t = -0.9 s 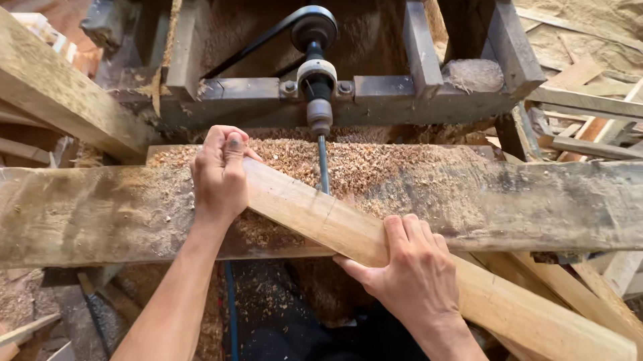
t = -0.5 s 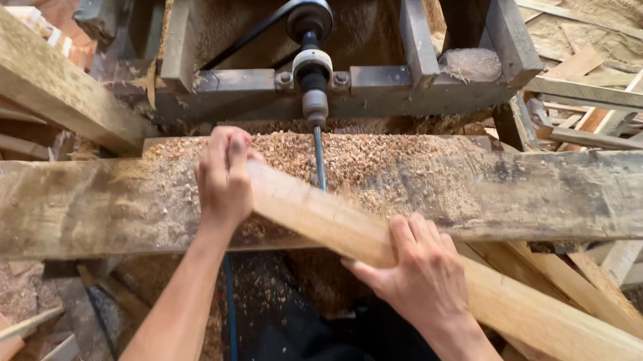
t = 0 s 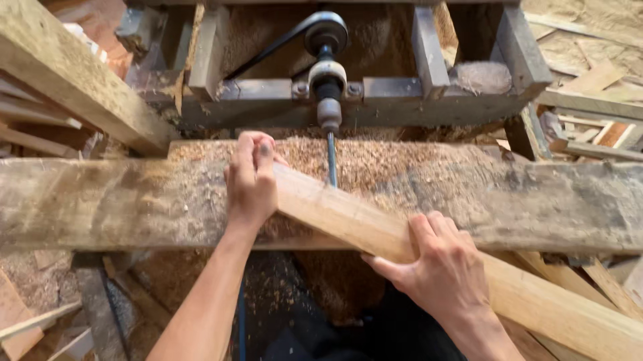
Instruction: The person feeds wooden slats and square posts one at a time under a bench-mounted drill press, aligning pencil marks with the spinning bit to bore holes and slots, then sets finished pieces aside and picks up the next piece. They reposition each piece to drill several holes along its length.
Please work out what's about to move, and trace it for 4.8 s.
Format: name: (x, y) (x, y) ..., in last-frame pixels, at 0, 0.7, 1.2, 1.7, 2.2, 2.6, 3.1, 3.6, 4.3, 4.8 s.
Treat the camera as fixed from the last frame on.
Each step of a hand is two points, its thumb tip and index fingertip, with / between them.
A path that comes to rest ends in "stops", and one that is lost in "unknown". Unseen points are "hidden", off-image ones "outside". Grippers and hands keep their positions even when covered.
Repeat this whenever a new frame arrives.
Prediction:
pale wooden slat with pencil marks: (462, 273) (469, 285) (473, 282) (475, 280) (477, 264) (461, 250) (464, 245) (467, 244) (468, 232) (460, 215)
left hand: (263, 145)/(272, 147) (274, 149)/(278, 147) (272, 158)/(278, 160) (272, 159)/(280, 159) (275, 166)/(278, 163) (268, 153)/(272, 151) (266, 168)/(274, 165) (265, 170)/(273, 167) (262, 168)/(270, 159) (254, 182)/(263, 176)
right hand: (372, 264)/(414, 239) (380, 270)/(422, 245) (382, 271)/(425, 242) (388, 272)/(426, 245) (394, 270)/(429, 234) (387, 256)/(425, 226) (393, 261)/(428, 219) (397, 258)/(429, 218) (402, 242)/(431, 210) (401, 224)/(423, 188)

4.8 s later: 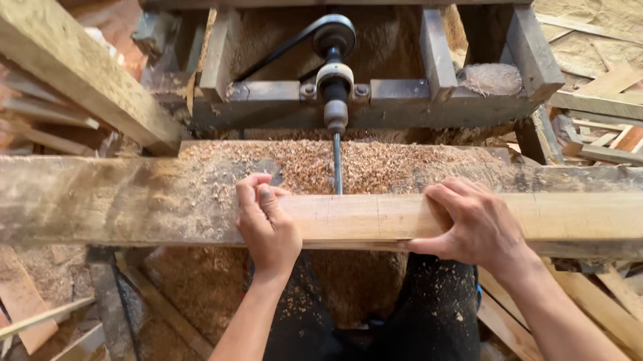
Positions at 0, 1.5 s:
pale wooden slat with pencil marks: (467, 218) (423, 186)
left hand: (260, 181)/(270, 174) (243, 209)/(245, 207)
right hand: (407, 226)/(429, 190) (389, 220)/(409, 187)

